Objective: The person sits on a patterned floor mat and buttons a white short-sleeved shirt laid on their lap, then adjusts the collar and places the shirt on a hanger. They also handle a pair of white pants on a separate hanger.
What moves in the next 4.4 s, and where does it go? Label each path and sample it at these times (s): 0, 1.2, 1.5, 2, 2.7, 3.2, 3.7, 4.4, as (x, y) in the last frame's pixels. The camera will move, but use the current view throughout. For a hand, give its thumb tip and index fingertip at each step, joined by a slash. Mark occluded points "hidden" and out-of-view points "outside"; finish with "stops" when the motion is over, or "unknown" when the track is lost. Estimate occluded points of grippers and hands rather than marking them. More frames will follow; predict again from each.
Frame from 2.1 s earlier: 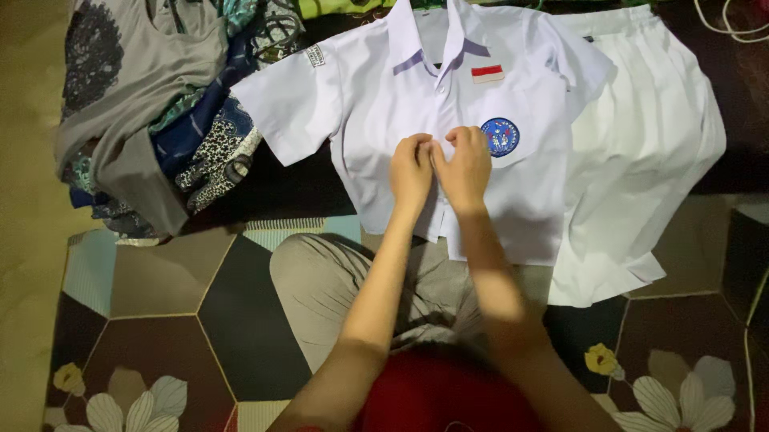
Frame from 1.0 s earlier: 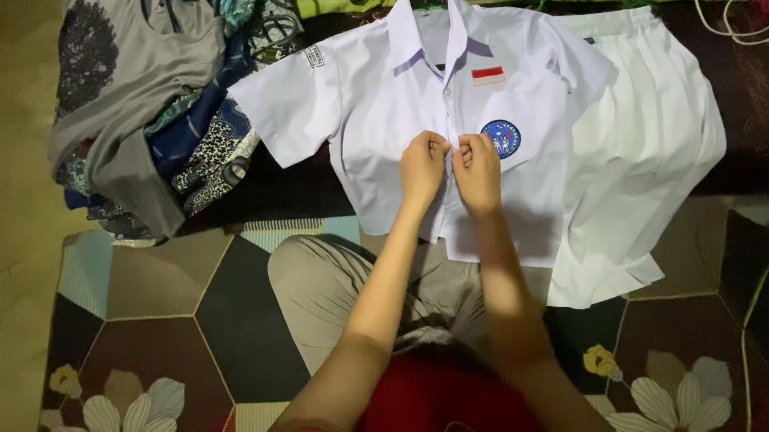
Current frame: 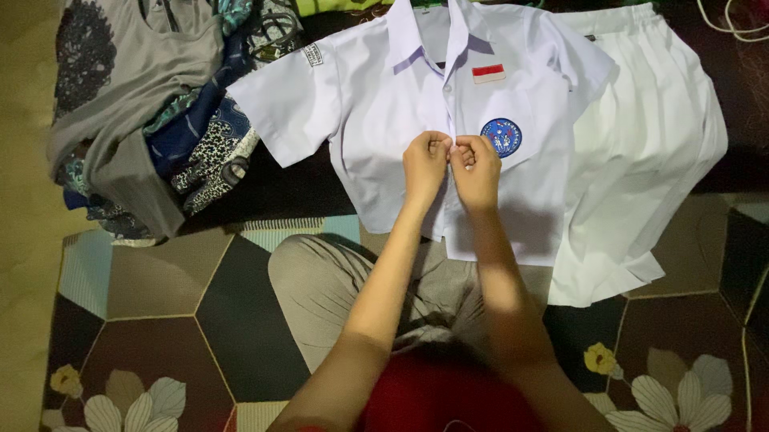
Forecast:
left hand: (446, 141)/(446, 142) (449, 142)/(436, 129) (446, 141)/(435, 133) (444, 142)/(436, 133) (448, 139)/(430, 129) (442, 138)/(426, 137) stops

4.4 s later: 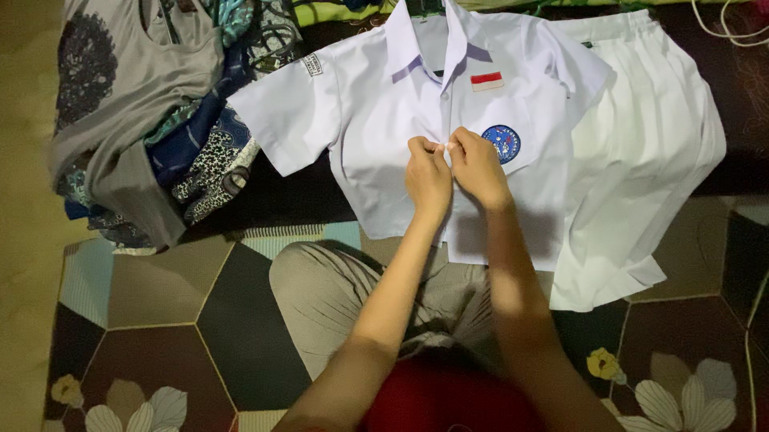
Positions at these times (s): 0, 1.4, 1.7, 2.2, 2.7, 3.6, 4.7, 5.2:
left hand: (440, 146)/(428, 144) (442, 162)/(429, 159) (445, 178)/(435, 168) (442, 213)/(455, 194) (442, 188)/(438, 184) (449, 191)/(446, 191) stops
right hand: (452, 143)/(455, 145) (462, 156)/(469, 153) (457, 178)/(462, 169) (453, 205)/(461, 193) (463, 201)/(462, 193) stops

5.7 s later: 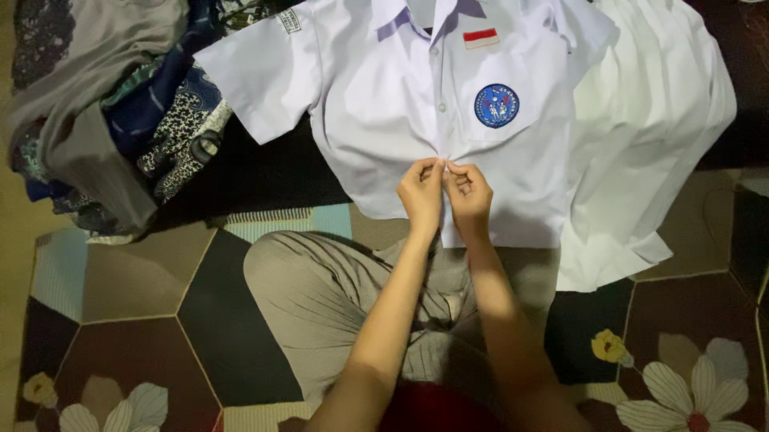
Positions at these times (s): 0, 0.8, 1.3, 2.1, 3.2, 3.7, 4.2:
left hand: (440, 161)/(438, 162) (437, 163)/(420, 160) (438, 165)/(423, 166) (444, 182)/(432, 171) (441, 202)/(428, 180) (442, 219)/(451, 200) (440, 218)/(452, 199)
right hand: (447, 175)/(448, 167) (445, 166)/(452, 165) (446, 167)/(451, 166) (456, 168)/(453, 173) (461, 203)/(465, 200) (453, 203)/(462, 198) (454, 204)/(462, 197)

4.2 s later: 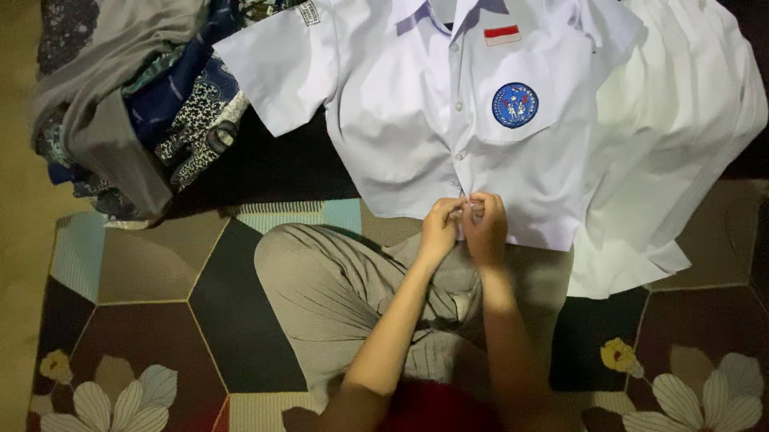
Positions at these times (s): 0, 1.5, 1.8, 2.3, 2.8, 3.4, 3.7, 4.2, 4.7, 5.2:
left hand: (450, 217)/(463, 198) (463, 172)/(456, 169) (451, 170)/(444, 163) (449, 167)/(440, 166) (448, 202)/(446, 200) (452, 209)/(447, 208) stops
right hand: (465, 203)/(474, 197) (469, 201)/(476, 201) (468, 203)/(475, 202) (466, 204)/(473, 204) (466, 205)/(473, 206) (465, 209)/(465, 207) (465, 209)/(467, 206) (466, 208)/(465, 206) stops

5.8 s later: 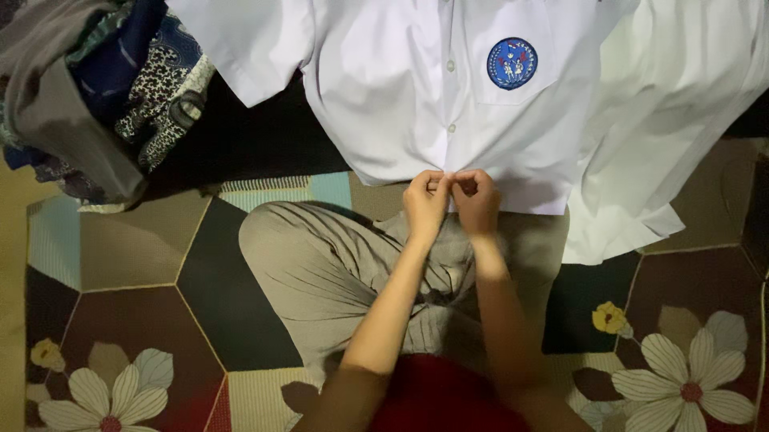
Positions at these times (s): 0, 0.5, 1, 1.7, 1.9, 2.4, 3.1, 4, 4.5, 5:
left hand: (447, 176)/(444, 178) (445, 172)/(446, 177) (444, 170)/(444, 175) (447, 174)/(445, 172) (447, 175)/(445, 172) (445, 172)/(448, 171) (444, 170)/(442, 170) (450, 178)/(448, 171) (419, 183)/(417, 178) (364, 165)/(347, 158)
right hand: (452, 179)/(458, 179) (450, 179)/(454, 179) (451, 175)/(456, 174) (457, 175)/(461, 174) (456, 178)/(461, 173) (456, 177)/(461, 175) (455, 180)/(461, 173) (470, 172)/(463, 180) (486, 177)/(484, 180) (529, 191)/(563, 169)

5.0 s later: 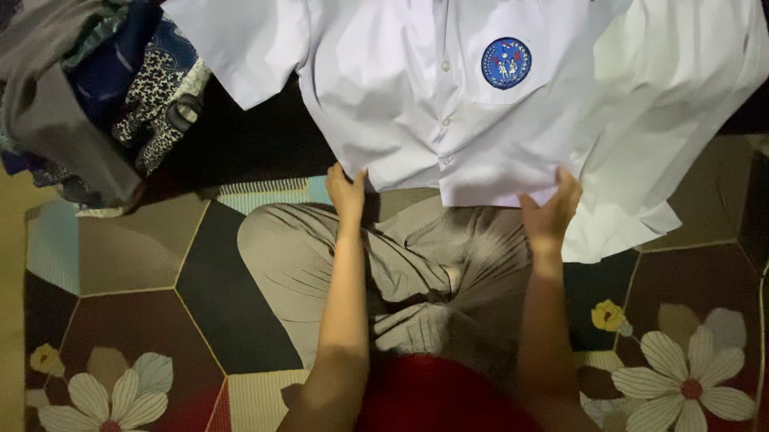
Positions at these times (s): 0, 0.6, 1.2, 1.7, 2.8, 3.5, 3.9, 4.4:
white short-sleeved shirt with black hanger: (446, 72) (440, 93) (433, 98) (437, 84) (442, 102) (438, 89) stops
left hand: (363, 167)/(346, 161) (320, 184)/(316, 199) (311, 196)/(306, 210) (343, 77)/(321, 53) (277, 35)/(258, 6) outside (379, 25)/(369, 23) outside
right hand: (527, 192)/(560, 171) (575, 205)/(578, 210) (557, 216)/(558, 225) (567, 104)/(579, 99) outside outside outside outside

